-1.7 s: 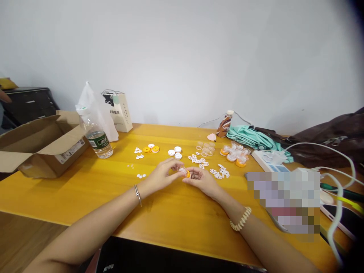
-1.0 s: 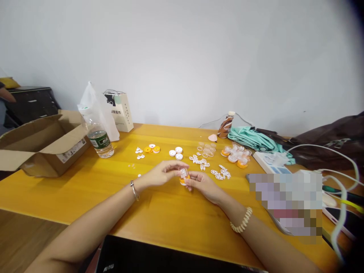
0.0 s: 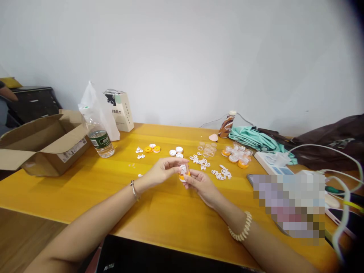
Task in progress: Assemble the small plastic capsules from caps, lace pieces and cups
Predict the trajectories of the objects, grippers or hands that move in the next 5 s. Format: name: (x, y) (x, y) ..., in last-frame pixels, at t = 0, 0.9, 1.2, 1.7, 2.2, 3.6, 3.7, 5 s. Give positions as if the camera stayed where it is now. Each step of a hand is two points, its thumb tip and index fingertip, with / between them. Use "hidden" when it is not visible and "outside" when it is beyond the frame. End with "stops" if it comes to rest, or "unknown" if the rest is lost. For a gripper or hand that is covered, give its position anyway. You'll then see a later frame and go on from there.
left hand: (183, 169)/(187, 162) (187, 170)/(182, 167) (185, 167)/(184, 161) (186, 169)/(183, 168) (183, 165)/(186, 160) (182, 165)/(182, 155) (183, 167)/(182, 154) (186, 176)/(188, 174)
right hand: (183, 177)/(181, 176) (181, 177)/(187, 173) (183, 175)/(191, 175) (181, 176)/(190, 175) (182, 176)/(184, 174) (184, 176)/(184, 175) (184, 176)/(184, 175) (188, 175)/(182, 181)

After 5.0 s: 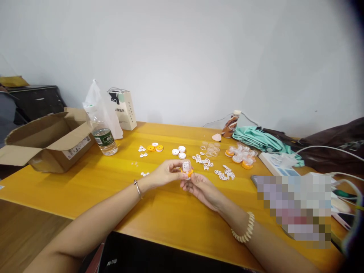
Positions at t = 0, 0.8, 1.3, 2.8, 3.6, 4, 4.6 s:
assembled clear capsule with orange base: (187, 169) (189, 170) (191, 170) (264, 156) hidden hidden hidden
orange round cap: (151, 148) (151, 148) (151, 148) (151, 148) (151, 148) (152, 148) (169, 161)
left hand: (189, 176)/(191, 173) (192, 175)/(194, 173) (191, 177)/(194, 162) (159, 147)/(162, 144) (177, 179)/(178, 182) (159, 149)/(156, 145) (170, 164)/(173, 153)
right hand: (191, 174)/(185, 180) (194, 170)/(187, 177) (190, 170)/(188, 166) (257, 154)/(261, 149) (226, 155)/(225, 152) (224, 156)/(222, 153) (223, 156)/(221, 152)

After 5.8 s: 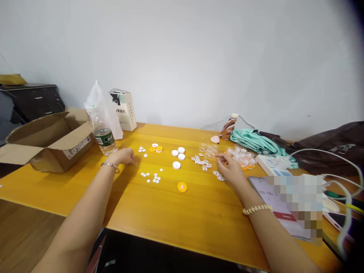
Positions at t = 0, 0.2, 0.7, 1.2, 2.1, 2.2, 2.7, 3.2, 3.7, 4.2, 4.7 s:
orange round cap: (182, 187) (182, 187) (182, 187) (182, 187) (184, 186) (184, 186) (184, 185) (184, 180) stops
left hand: (133, 164)/(132, 163) (131, 164)/(131, 164) (132, 161)/(135, 162) (176, 179)/(180, 177) (184, 184)/(186, 185) (184, 184)/(185, 186) (183, 185)/(186, 182) (180, 179)/(183, 180) (183, 182)/(182, 184) (182, 184)/(176, 186) (178, 167)/(183, 163)
right hand: (218, 159)/(215, 157) (217, 160)/(215, 157) (217, 159)/(215, 157) (183, 194)/(181, 181) (183, 189)/(185, 185) (183, 189)/(185, 186) (183, 189)/(184, 185) (186, 182)/(183, 178) (186, 182)/(182, 183) (185, 182)/(185, 186) (184, 183)/(183, 183)

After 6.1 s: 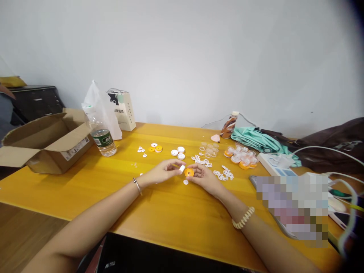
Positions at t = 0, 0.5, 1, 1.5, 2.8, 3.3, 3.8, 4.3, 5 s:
orange round cap: (189, 173) (189, 173) (185, 181) (187, 181) (190, 172) (189, 174) stops
white round cup: (182, 168) (181, 169) (182, 171) (181, 175) stops
left hand: (182, 172)/(187, 166) (182, 171)/(186, 166) (183, 173)/(186, 166) (182, 177)/(187, 174) (164, 165)/(164, 166) (155, 177)/(157, 177) (153, 176)/(157, 176) (156, 177)/(157, 174) (154, 171)/(156, 174)
right hand: (187, 177)/(188, 169) (187, 177)/(188, 169) (185, 188)/(185, 179) (186, 187)/(185, 179) (190, 173)/(191, 170) (188, 178)/(190, 173) (187, 179)/(185, 171) stops

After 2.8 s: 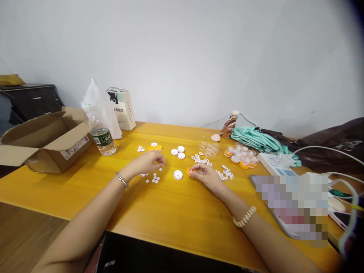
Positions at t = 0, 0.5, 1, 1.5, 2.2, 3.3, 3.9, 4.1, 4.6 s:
left hand: (164, 165)/(164, 165) (155, 177)/(157, 176) (153, 176)/(157, 175) (156, 177)/(157, 173) (154, 171)/(156, 173) (165, 168)/(165, 168) (162, 181)/(162, 180) (163, 179)/(164, 180) (180, 177)/(183, 178)
right hand: (190, 172)/(191, 170) (188, 177)/(190, 172) (187, 178)/(185, 170) (188, 179)/(184, 170) (188, 179)/(184, 168) (188, 179)/(187, 169) (188, 181)/(187, 170) (187, 182)/(186, 170) (187, 183)/(184, 172)

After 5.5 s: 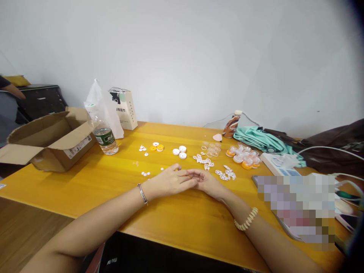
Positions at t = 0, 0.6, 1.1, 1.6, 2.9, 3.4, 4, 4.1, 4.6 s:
white round cup: hidden (180, 175) (180, 174) (180, 174) (184, 169) (186, 170) (187, 174) (187, 175) (185, 178)
left hand: (189, 183)/(194, 184) (179, 183)/(186, 173) (185, 182)/(185, 175) (183, 174)/(184, 169) (183, 173)/(189, 165) (186, 172)/(191, 167) (185, 177)/(195, 171) (184, 177)/(195, 172) (186, 183)/(195, 174)
right hand: (188, 184)/(182, 174) (189, 183)/(185, 172) (190, 181)/(185, 171) (190, 179)/(187, 169) (190, 176)/(185, 166) (190, 177)/(184, 167) (190, 178)/(190, 170) (189, 179)/(191, 171) (189, 180)/(188, 173)

